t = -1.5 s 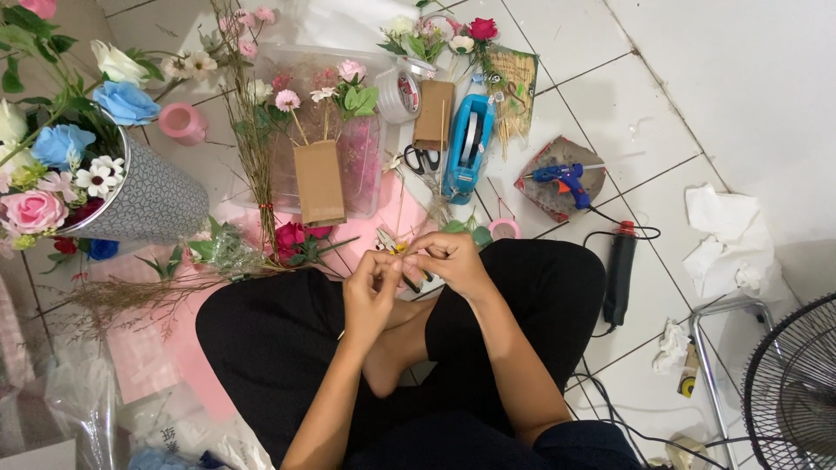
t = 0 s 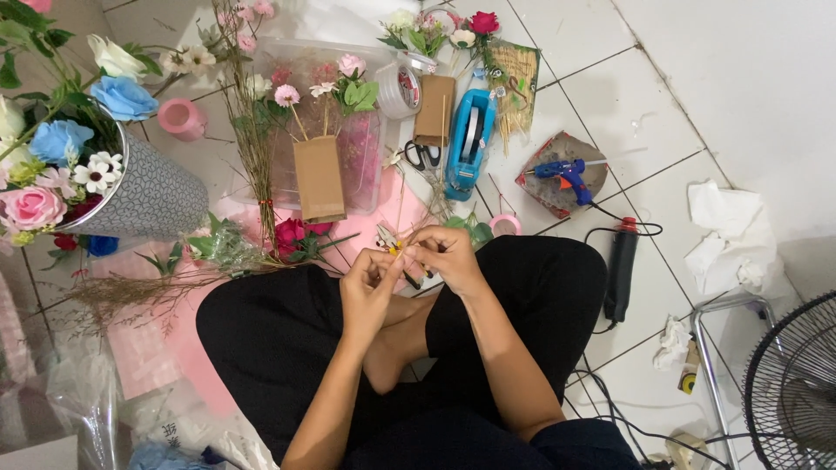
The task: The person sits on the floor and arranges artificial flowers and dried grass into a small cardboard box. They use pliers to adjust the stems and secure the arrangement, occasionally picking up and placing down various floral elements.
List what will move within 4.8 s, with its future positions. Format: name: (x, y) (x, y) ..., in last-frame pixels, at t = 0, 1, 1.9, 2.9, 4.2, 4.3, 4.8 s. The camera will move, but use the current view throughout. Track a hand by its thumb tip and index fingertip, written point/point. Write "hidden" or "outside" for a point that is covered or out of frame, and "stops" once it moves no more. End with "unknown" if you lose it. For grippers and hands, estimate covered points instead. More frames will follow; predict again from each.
dried grass sprig on a wooden skewer: (400, 249) (399, 239) (402, 236) (399, 232) (402, 240) stops
left hand: (401, 261)/(397, 261) (395, 251)/(395, 257) (392, 251)/(393, 257) (390, 248)/(393, 257) (401, 248)/(399, 248) (398, 247)/(401, 250) (406, 252)/(410, 249)
right hand: (405, 253)/(407, 244) (403, 244)/(405, 230) (401, 241)/(402, 238) (399, 232)/(396, 227) (404, 226)/(405, 223) stops

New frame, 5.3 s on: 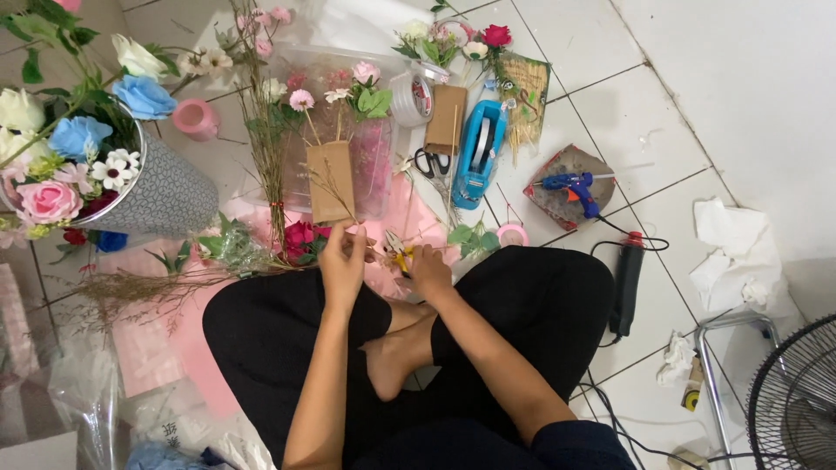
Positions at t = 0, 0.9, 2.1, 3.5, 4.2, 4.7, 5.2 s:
dried grass sprig on a wooden skewer: (350, 217) (360, 195) (375, 200) (377, 201) (390, 216) (363, 190) (412, 201)
yellow and black pliers: (401, 256) (415, 261) (416, 249) (419, 253) (437, 218) stops
small cardboard box with artificial flowers: (330, 181) (330, 181) (330, 181) (330, 181) (330, 181) (338, 179) (403, 199)
left hand: (362, 231)/(361, 225) (377, 197)/(373, 202) (392, 209)/(387, 212) (394, 209)/(388, 214) (396, 216)/(388, 216) (363, 199)/(343, 170) (402, 230)/(396, 203)
right hand: (404, 261)/(416, 256) (397, 282)/(397, 266) (407, 271)/(403, 255) (406, 272)/(410, 262) (397, 229)/(393, 219) (361, 193)/(362, 187) (406, 206)/(406, 202)

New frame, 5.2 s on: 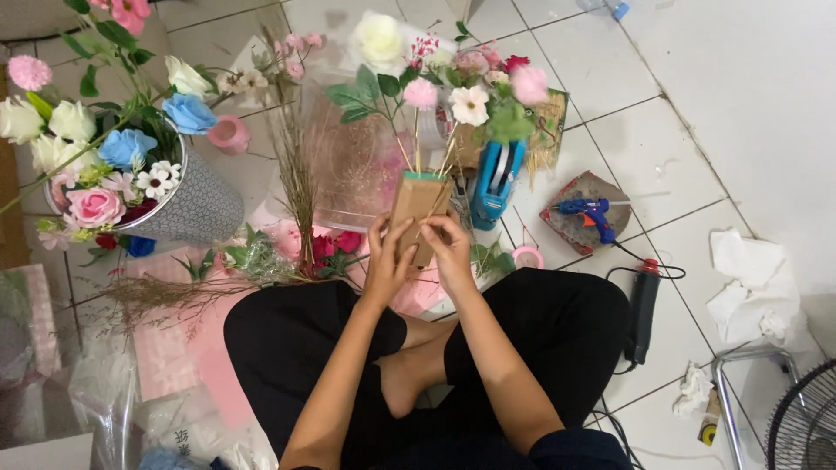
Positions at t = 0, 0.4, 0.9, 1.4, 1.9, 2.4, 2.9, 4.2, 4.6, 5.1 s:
dried grass sprig on a wooden skewer: (427, 219) (420, 266) (430, 247) stops
small cardboard box with artificial flowers: (418, 217) (410, 268) (406, 279) stops
left hand: (416, 247)/(411, 221) (407, 275)/(396, 241) (398, 281)/(399, 258) stops
right hand: (421, 224)/(421, 220) (413, 271)/(414, 265) (429, 254)/(430, 248) (432, 247)/(434, 242) (426, 246)/(427, 241) (423, 247)/(424, 243) (425, 242)/(427, 236) (424, 249)/(426, 247) stops

